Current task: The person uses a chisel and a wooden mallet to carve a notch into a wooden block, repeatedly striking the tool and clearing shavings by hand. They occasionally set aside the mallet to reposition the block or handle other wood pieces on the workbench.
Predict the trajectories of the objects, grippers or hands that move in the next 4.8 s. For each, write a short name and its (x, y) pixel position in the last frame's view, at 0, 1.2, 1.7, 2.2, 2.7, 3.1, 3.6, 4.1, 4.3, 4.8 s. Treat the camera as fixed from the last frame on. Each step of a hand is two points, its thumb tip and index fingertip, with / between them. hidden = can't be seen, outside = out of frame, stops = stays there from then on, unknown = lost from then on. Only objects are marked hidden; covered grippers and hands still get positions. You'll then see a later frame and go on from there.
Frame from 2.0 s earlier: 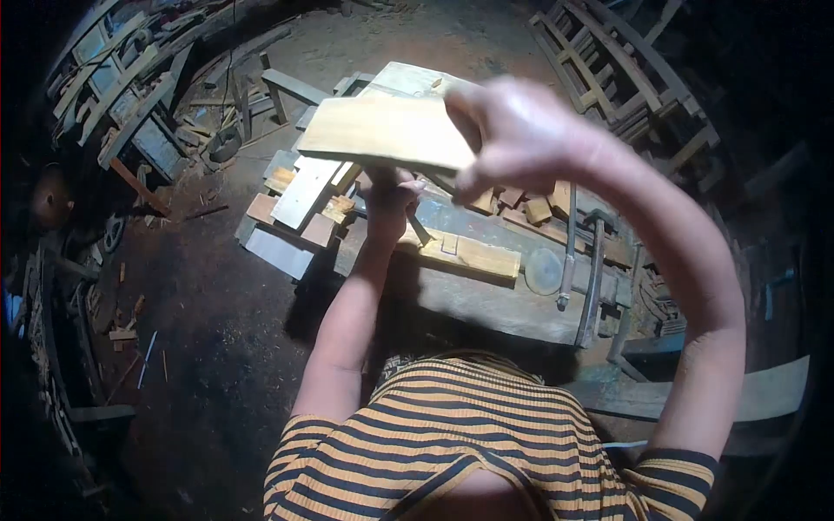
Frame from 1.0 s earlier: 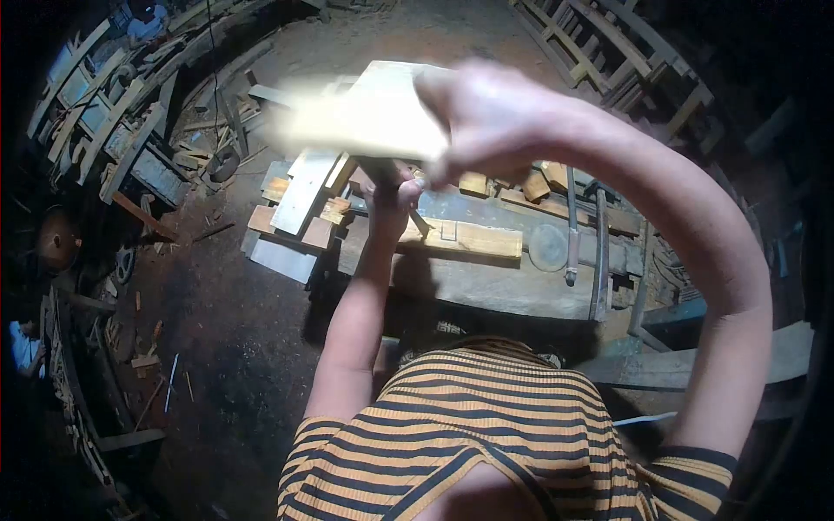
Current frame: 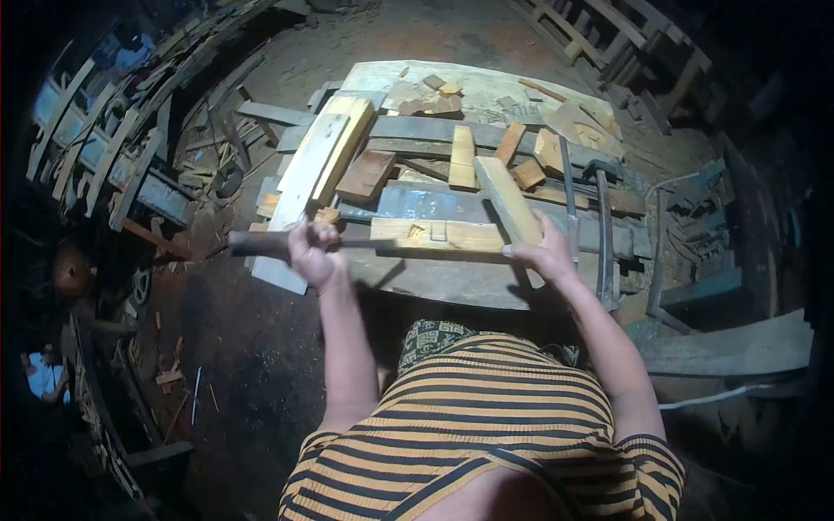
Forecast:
chisel with dark wooden handle: (310, 244) (409, 253) (404, 241) (363, 240) (364, 243) (347, 283) (339, 265) (298, 255) (321, 247) (350, 218)
flat wooden plank mallet: (509, 211) (539, 205) (538, 204) (537, 209) (540, 217) stops
wooden block with marked notch: (440, 237) (440, 237) (452, 236) (449, 236) (448, 237) (436, 268) (444, 250) (455, 232) (452, 230) (454, 246)
left hand: (303, 216)/(305, 224) (421, 265)/(411, 235) (417, 252)/(408, 238) (385, 244)/(376, 243) (383, 247)/(375, 245) (369, 290)/(363, 284) (362, 267)/(353, 248) (297, 242)/(297, 222) (316, 228)/(315, 213) (347, 199)/(351, 190)
right hand: (508, 248)/(529, 212) (533, 246)/(569, 207) (535, 248)/(569, 206) (530, 251)/(558, 211) (497, 258)/(505, 223) (499, 283)/(497, 258) (492, 264)/(495, 261) (496, 271)/(509, 235) stops

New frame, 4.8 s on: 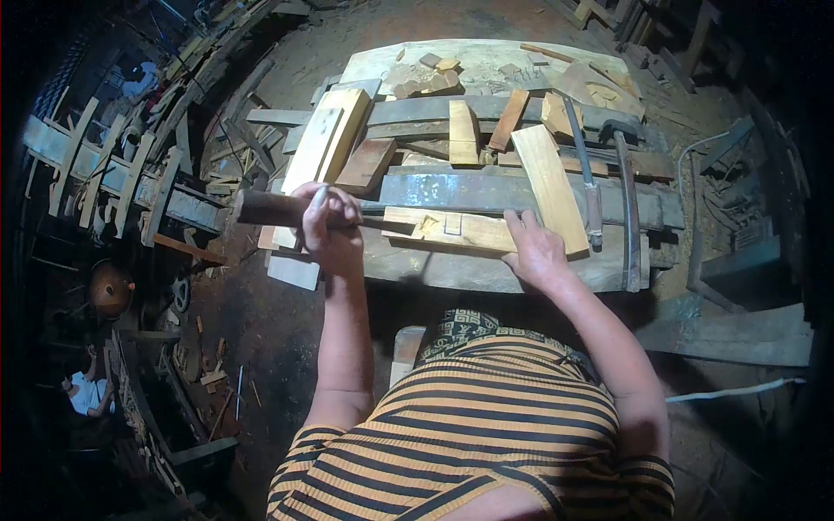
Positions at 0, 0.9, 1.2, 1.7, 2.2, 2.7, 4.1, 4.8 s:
chisel with dark wooden handle: (322, 215) (356, 179) (361, 182) (362, 177) (360, 176) (367, 178) (384, 174) (342, 182)
flat wooden plank mallet: (551, 189) (551, 189) (550, 179) (545, 177) (528, 82) (418, 66) (303, 45) (504, 199)
left hand: (314, 197)/(320, 187) (364, 151)/(360, 158) (375, 151)/(368, 168) (382, 153)/(374, 168) (384, 154)/(375, 170) (394, 157)/(381, 170) (412, 160)/(387, 140) (363, 152)/(347, 151)
right hand: (508, 259)/(511, 214) (508, 259)/(511, 214) (521, 232)/(535, 190) (537, 217)/(562, 167) (538, 105)/(519, 77) (434, 53)/(385, 77) (378, 144)/(292, 12) (513, 277)/(522, 189)

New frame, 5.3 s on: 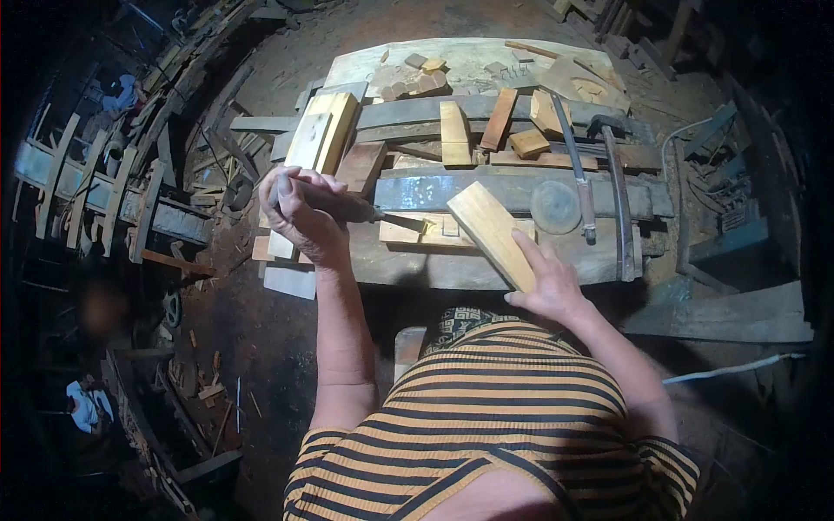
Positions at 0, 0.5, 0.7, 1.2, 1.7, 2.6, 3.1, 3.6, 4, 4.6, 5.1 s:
chisel with dark wooden handle: (349, 208) (358, 199) (365, 197) (374, 210) (394, 204) (480, 215) (469, 225) (485, 219) (482, 219) (338, 200) (336, 198)
flat wooden plank mallet: (498, 238) (495, 240) (495, 239) (494, 239) (494, 239) (669, 166) (579, 219) (677, 214) (717, 232) (520, 246) (516, 248)
left hand: (285, 177)/(288, 168) (348, 166)/(341, 168) (391, 180)/(382, 186) (401, 186)/(384, 197) (424, 184)/(415, 200) (504, 206)/(491, 196) (493, 213)/(496, 199) (505, 215)/(493, 202) (501, 212)/(486, 203) (367, 174)/(359, 191) (353, 173)/(350, 191)
right hand: (515, 297)/(519, 231) (513, 300)/(517, 234) (510, 301)/(516, 233) (507, 300)/(515, 232) (508, 300)/(516, 232) (617, 313)/(684, 208) (581, 307)/(629, 216) (615, 323)/(655, 224) (614, 318)/(656, 224) (529, 307)/(541, 240) (532, 310)/(537, 241)

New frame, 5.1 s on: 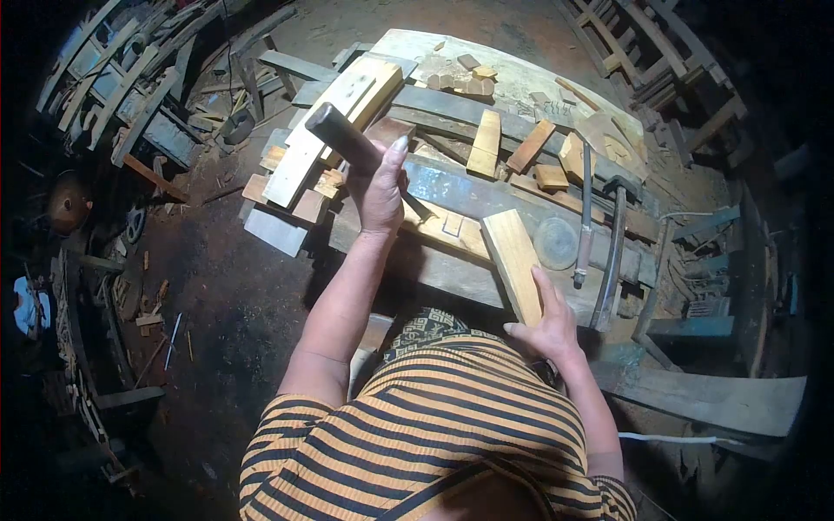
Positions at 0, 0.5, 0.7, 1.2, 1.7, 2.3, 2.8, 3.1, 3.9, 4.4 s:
chisel with dark wooden handle: (371, 162) (384, 152) (386, 153) (391, 166) (395, 167) (360, 164) (357, 187) (355, 160) (459, 210) (488, 222)
flat wooden plank mallet: (516, 270) (522, 252) (590, 78) (327, 2) (365, 107) (480, 180) (506, 247) (504, 247) (518, 242) (629, 235)
left hand: (400, 143)/(388, 159) (419, 143)/(407, 158) (421, 146)/(408, 159) (425, 151)/(412, 155) (415, 157)/(404, 159) (380, 140)/(365, 153) (341, 149)/(344, 164) (370, 134)/(363, 152) (492, 208)/(477, 195) (511, 222)/(498, 208)
right hand: (514, 331)/(537, 269) (532, 314)/(547, 241) (559, 192)/(571, 14) (373, 129)/(338, 6) (433, 171)/(395, 64) (482, 262)/(507, 165) (497, 289)/(524, 235) (498, 292)/(526, 233) (516, 288)/(542, 231) (583, 336)/(650, 246)

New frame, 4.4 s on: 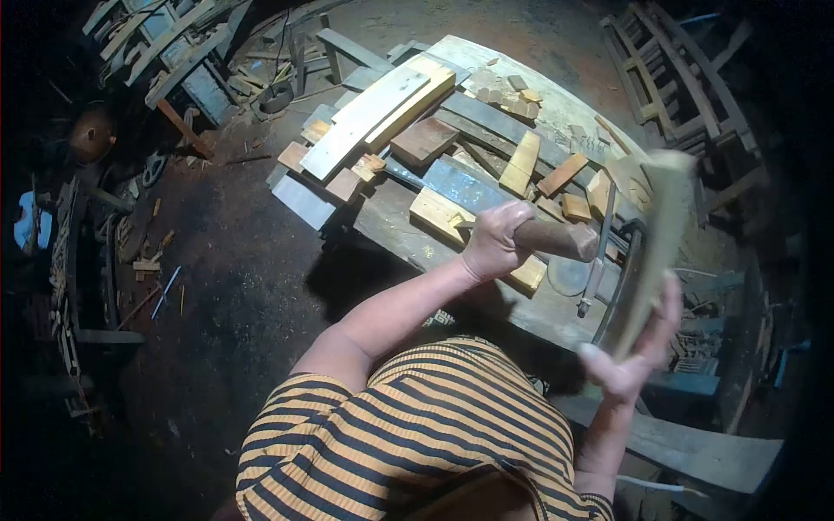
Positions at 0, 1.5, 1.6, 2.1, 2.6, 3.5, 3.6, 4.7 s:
chisel with dark wooden handle: (519, 233) (468, 190) (457, 184) (462, 186) (458, 191) (401, 162) (406, 157) (438, 147)
flat wooden plank mallet: (645, 267) (569, 249) (569, 249) (569, 249) (569, 249) (563, 247) (562, 244) (461, 103)
left hand: (539, 238)/(531, 222) (503, 191)/(485, 200) (491, 186)/(474, 194) (496, 191)/(477, 197) (493, 193)/(475, 201) (418, 141)/(408, 152) (431, 141)/(416, 153) (463, 149)/(451, 139)
right hand: (589, 351)/(661, 280) (699, 503)/(676, 519) unknown

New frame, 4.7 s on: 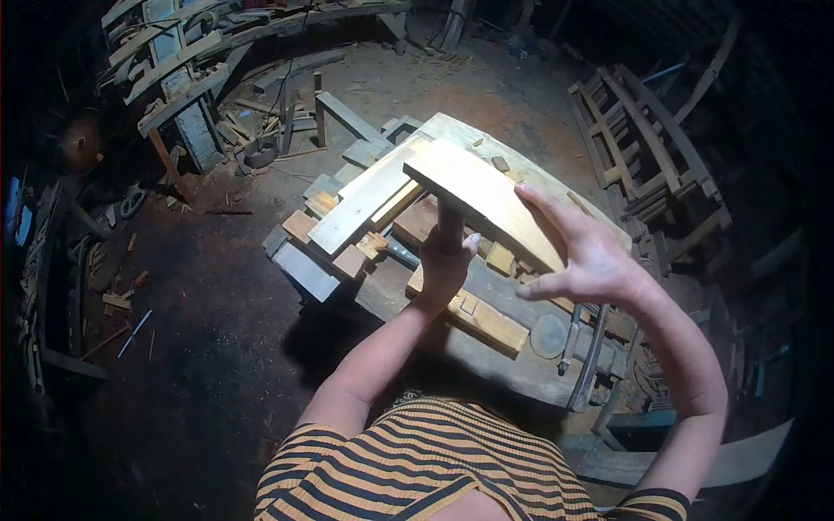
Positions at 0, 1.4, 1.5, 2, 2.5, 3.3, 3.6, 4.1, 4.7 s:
chisel with dark wooden handle: (448, 234) (460, 244) (461, 241) (425, 242) (457, 252) (518, 301) (521, 302) (522, 306) (516, 301)
flat wooden plank mallet: (485, 204) (575, 133) (568, 150) (524, 322) (509, 335) (686, 349) (671, 333) (601, 331) (676, 354)
left hand: (470, 237)/(460, 228) (488, 246)/(474, 242) (487, 249)/(474, 240) (446, 228)/(438, 229) (484, 249)/(472, 250) (538, 305)/(535, 294) (541, 309)/(538, 294) (533, 312)/(539, 298) (534, 309)/(535, 296)
right hand: (539, 289)/(527, 186) (586, 241)/(578, 129) (562, 259)/(556, 158) (517, 381)/(546, 324) (504, 388)/(533, 340) (620, 399)/(653, 348) (613, 394)/(651, 344) (583, 392)/(618, 347) (601, 398)/(630, 349)

